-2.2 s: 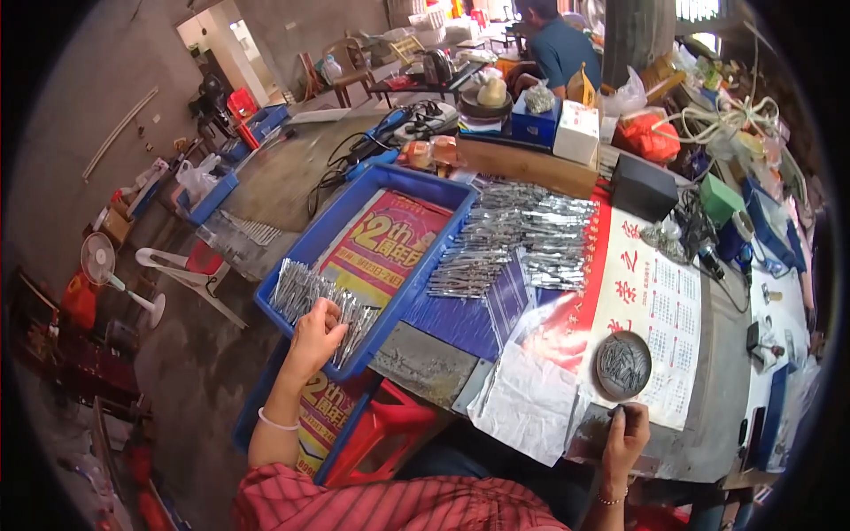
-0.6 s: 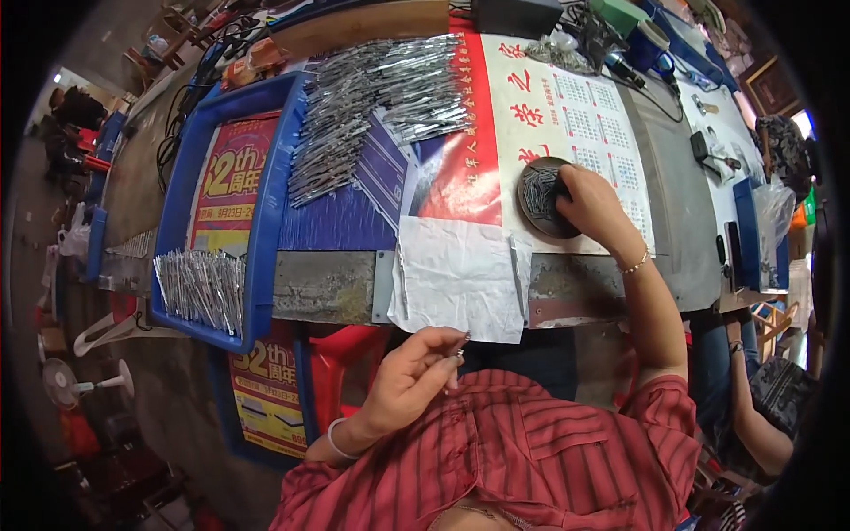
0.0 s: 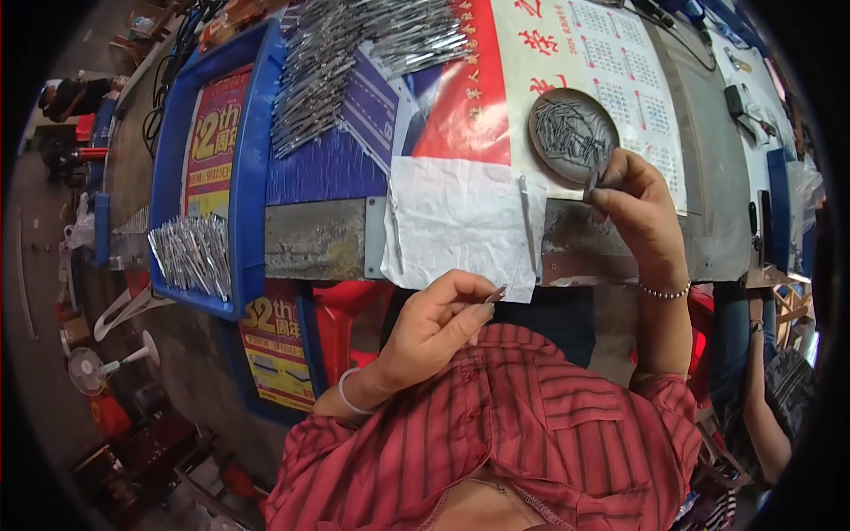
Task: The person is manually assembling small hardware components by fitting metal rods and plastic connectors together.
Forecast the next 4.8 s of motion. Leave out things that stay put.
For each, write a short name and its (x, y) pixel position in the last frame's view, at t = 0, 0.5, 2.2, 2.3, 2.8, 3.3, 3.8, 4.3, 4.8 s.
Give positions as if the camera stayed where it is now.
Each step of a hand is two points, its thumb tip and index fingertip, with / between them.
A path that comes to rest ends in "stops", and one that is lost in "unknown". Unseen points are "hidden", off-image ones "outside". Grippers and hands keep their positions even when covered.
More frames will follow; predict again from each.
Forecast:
silver metal rod: (493, 296) (490, 313) (488, 319) (488, 319) (493, 327) (497, 331) (498, 326) (500, 322) (500, 309)
small dark gray pin: (591, 190) (523, 301) (510, 318) (509, 318) (511, 327) (512, 329) hidden hidden hidden
left hand: (484, 312)/(493, 291) (491, 322)/(494, 306) (482, 328)/(482, 314) (481, 328)/(482, 314) (485, 337)/(484, 318) (479, 340)/(482, 322) (474, 337)/(480, 316) (475, 336)/(482, 311) (476, 325)/(483, 304)
right hand: (597, 194)/(611, 188) (545, 296)/(527, 290) (523, 321)/(532, 293) (524, 320)/(532, 293) (525, 330)/(533, 303) (521, 327)/(527, 309) (528, 321)/(530, 322) (518, 319)/(523, 320) (514, 306)/(525, 309)

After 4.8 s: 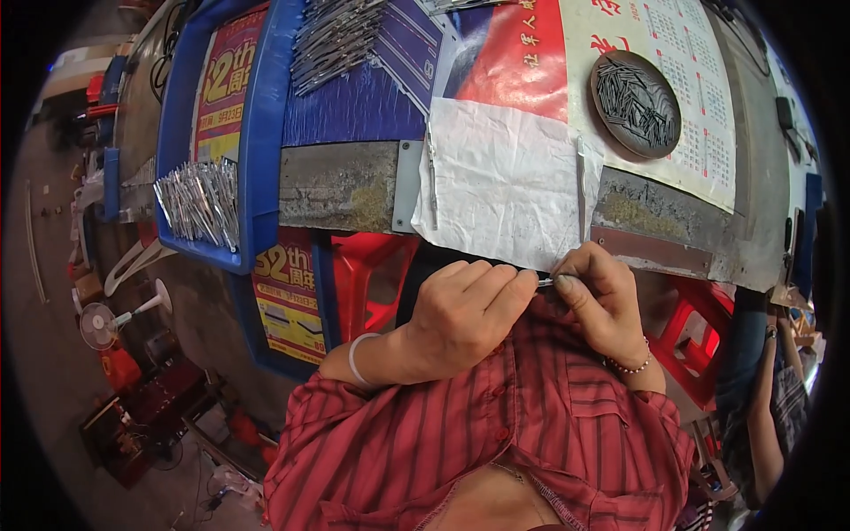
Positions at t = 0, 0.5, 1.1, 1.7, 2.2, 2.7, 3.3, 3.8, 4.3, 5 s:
silver metal rod: (542, 281) (565, 266) (531, 5) hidden hidden hidden hidden hidden hidden hidden
silver metal rod: hidden hidden hidden hidden hidden hidden (298, 262) (508, 295) (509, 279) (498, 263)
left hand: (513, 296)/(524, 274) (538, 285)/(554, 261) (514, 22)/(517, 12) (354, 44)/(350, 29) (214, 204)/(206, 202) (202, 212)/(188, 200) (318, 265)/(304, 258) (505, 308)/(511, 295) (509, 296)/(513, 275) (509, 284)/(507, 260)
right hand: (557, 280)/(567, 284) (580, 264)/(583, 271) (657, 229)/(656, 225) (668, 213)/(661, 214) (669, 209)/(666, 206) (641, 203)/(645, 197) (629, 112)/(636, 99) (632, 106)/(640, 100) (640, 122)/(648, 103) (564, 276)/(568, 256)

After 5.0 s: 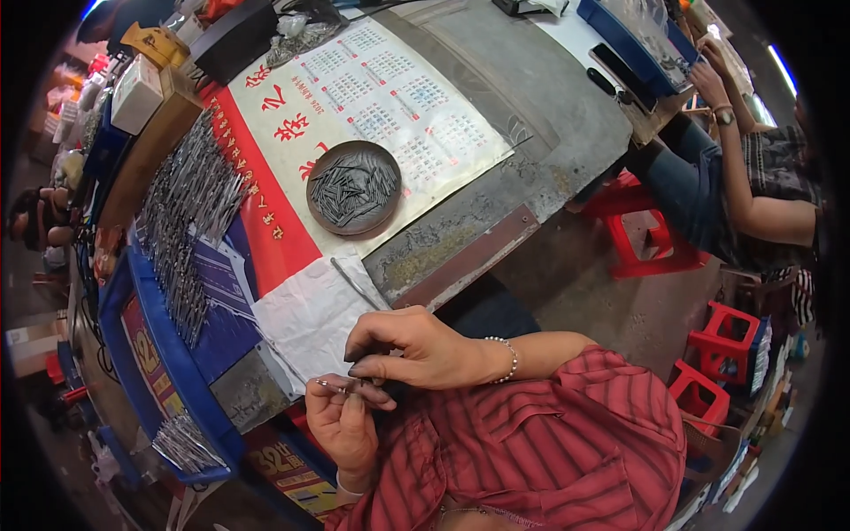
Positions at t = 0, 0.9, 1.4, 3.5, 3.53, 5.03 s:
silver metal rod: (333, 386) (387, 370) (385, 373) (373, 373) (374, 373) (379, 356)
small dark gray pin: (356, 378) (384, 354) (384, 362) (377, 364) (377, 364) hidden
left hand: (353, 392)/(338, 380) (381, 385)/(383, 370) (380, 388)/(376, 372) (370, 387)/(361, 376) (370, 387)/(361, 376) (369, 384)/(357, 361)
right hand: (362, 368)/(358, 353) (391, 343)/(384, 319) (391, 353)/(386, 331) (386, 359)/(387, 342) (387, 359)/(387, 342) (390, 340)/(398, 340)

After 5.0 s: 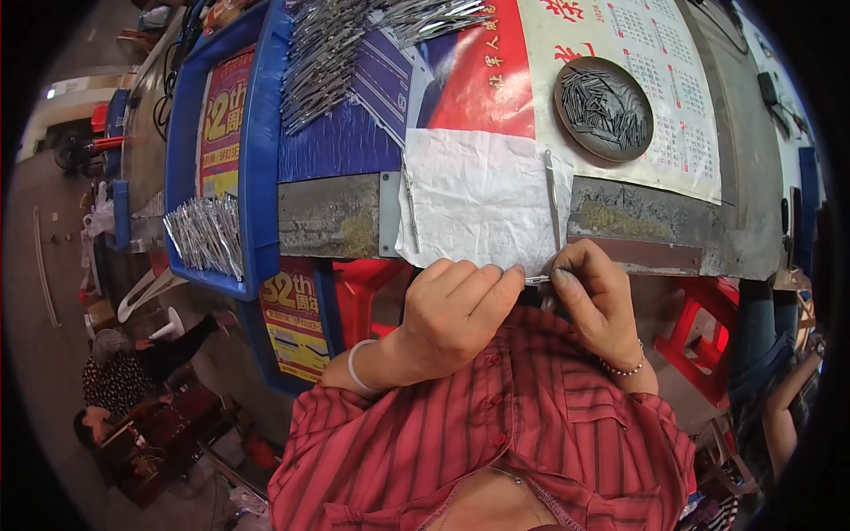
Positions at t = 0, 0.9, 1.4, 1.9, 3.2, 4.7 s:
silver metal rod: (534, 280) (449, 8) hidden hidden hidden hidden
left hand: (500, 298)/(514, 270) (439, 3)/outside unknown
right hand: (557, 273)/(558, 276) (594, 243)/(595, 238) (587, 242)/(590, 240) (599, 233)/(600, 229) (621, 215)/(619, 210) (596, 212)/(598, 210)

